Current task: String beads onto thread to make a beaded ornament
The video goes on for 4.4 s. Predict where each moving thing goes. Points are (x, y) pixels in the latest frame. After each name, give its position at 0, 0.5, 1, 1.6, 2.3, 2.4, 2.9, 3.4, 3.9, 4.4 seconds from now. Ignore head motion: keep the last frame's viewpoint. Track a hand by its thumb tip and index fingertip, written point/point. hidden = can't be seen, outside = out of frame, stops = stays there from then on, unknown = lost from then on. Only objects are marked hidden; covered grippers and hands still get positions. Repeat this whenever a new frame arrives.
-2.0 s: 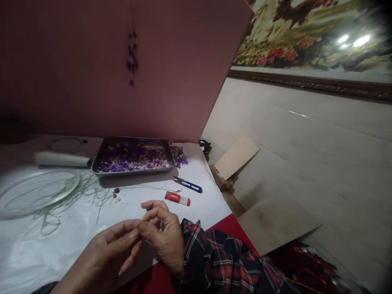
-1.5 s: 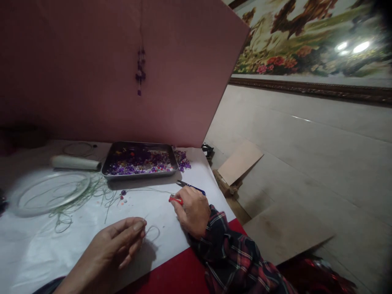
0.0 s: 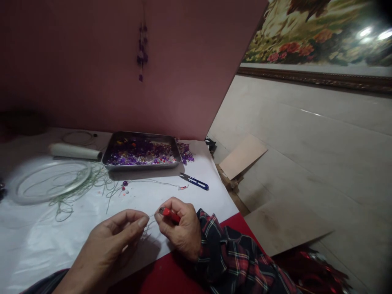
red lighter: (171, 216) (172, 215) (166, 207) (158, 224) (173, 202) (169, 208) (180, 200) stops
left hand: (152, 213)/(146, 226) (152, 215)/(148, 228) (145, 211)/(139, 218) (147, 211)/(143, 222) (144, 210)/(139, 220) (145, 210)/(139, 222) (152, 219)/(147, 236) (148, 214)/(145, 232) (149, 213)/(145, 228) (148, 217)/(147, 217)
right hand: (156, 218)/(160, 223) (153, 215)/(157, 219) (166, 202)/(159, 223) (162, 209)/(155, 242) (165, 199)/(169, 202) (157, 208)/(161, 205) (158, 218)/(164, 235) (156, 211)/(156, 219) (159, 207)/(158, 216) (144, 225)/(143, 209)

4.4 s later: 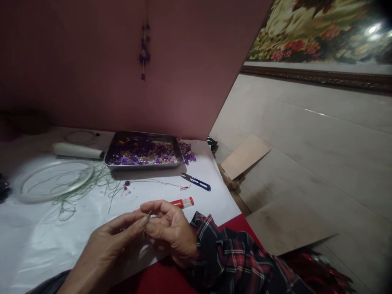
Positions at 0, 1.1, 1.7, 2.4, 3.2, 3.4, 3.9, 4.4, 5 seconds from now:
left hand: (150, 218)/(148, 218) (141, 210)/(140, 213) (143, 211)/(139, 221) (144, 211)/(141, 223) (145, 213)/(142, 222) (145, 214)/(140, 221) (147, 216)/(143, 223) (139, 216)/(133, 211) (143, 215)/(147, 210)
right hand: (146, 226)/(144, 210) (144, 215)/(150, 221) (145, 217)/(151, 223) (145, 217)/(152, 222) (147, 215)/(153, 221) (157, 202)/(154, 211) (148, 220)/(149, 221) (152, 218)/(153, 225) (152, 219)/(153, 230)

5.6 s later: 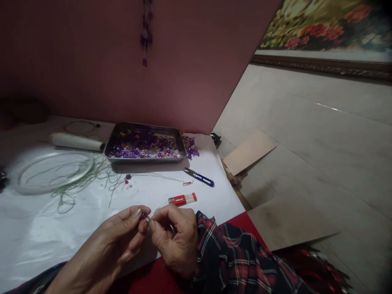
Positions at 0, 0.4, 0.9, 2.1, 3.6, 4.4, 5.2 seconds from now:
left hand: (148, 217)/(146, 216) (149, 215)/(149, 222) (149, 210)/(149, 225) (150, 212)/(149, 225) (149, 212)/(150, 221) (150, 213)/(149, 217) (150, 214)/(148, 217)

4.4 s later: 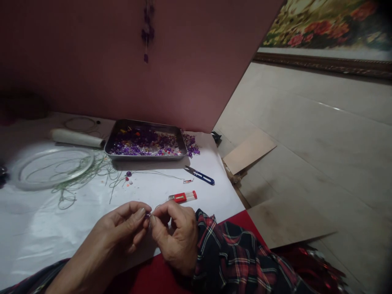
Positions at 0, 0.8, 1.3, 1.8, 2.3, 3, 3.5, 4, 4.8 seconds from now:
green thread with purple beads: (148, 216) (148, 216) (148, 217) (150, 217) (149, 214) (136, 216) (150, 224) (136, 222) (142, 221)
left hand: (150, 210)/(149, 214) (151, 211)/(148, 214) (151, 212)/(147, 213) (150, 210)/(147, 208) (149, 214)/(147, 222) (146, 200)/(153, 212) (152, 215)/(151, 224) (148, 212)/(143, 218) (147, 217)/(152, 211)
right hand: (154, 217)/(153, 225) (154, 218)/(152, 227) (153, 218)/(152, 225) (149, 219)/(148, 220) (149, 218)/(149, 220) (138, 213)/(143, 219) (186, 169)/(185, 172) (177, 176)/(181, 176) (156, 207)/(153, 207)

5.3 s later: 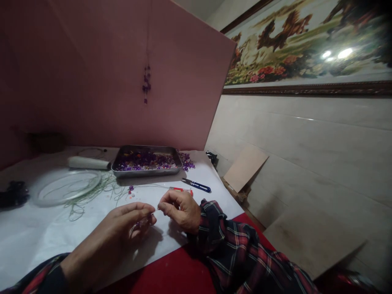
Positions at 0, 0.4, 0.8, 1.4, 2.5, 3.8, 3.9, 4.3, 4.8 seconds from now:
green thread with purple beads: (148, 219) (153, 218) (155, 218) (154, 216) (155, 217) (140, 220) (139, 220) (141, 218) (136, 214)
left hand: (155, 213)/(154, 210) (158, 216)/(151, 224) (158, 214)/(151, 220) (158, 214)/(149, 223) (159, 213)/(154, 221) (152, 208)/(144, 212) unknown
right hand: (159, 205)/(161, 211) (159, 206)/(159, 213) (158, 211)/(159, 215) (159, 214)/(159, 216) (155, 213)/(158, 213) (155, 212)/(157, 213) (156, 212)/(157, 212) (160, 207)/(161, 209) (149, 218)/(142, 194)

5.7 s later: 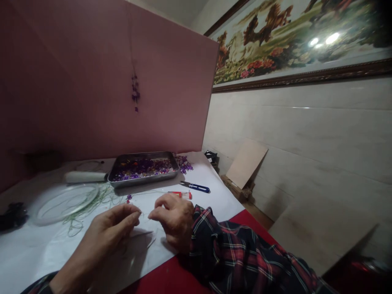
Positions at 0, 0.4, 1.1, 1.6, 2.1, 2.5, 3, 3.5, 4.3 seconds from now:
green thread with purple beads: (140, 224) (149, 220) (151, 221) (148, 217) (150, 225) (151, 217) (145, 222) (141, 221) (125, 228)
left hand: (145, 213)/(141, 218) (148, 222)/(150, 222) (151, 223)/(150, 224) (148, 214)/(146, 219) (154, 218)/(151, 228) (153, 218)/(153, 224) (143, 206)/(143, 217) (142, 207)/(141, 213) (134, 209)/(134, 210)
right hand: (156, 219)/(148, 220) (151, 215)/(150, 219) (141, 220)/(151, 224) (149, 215)/(148, 221) (153, 215)/(155, 219) (153, 213)/(156, 217) unknown

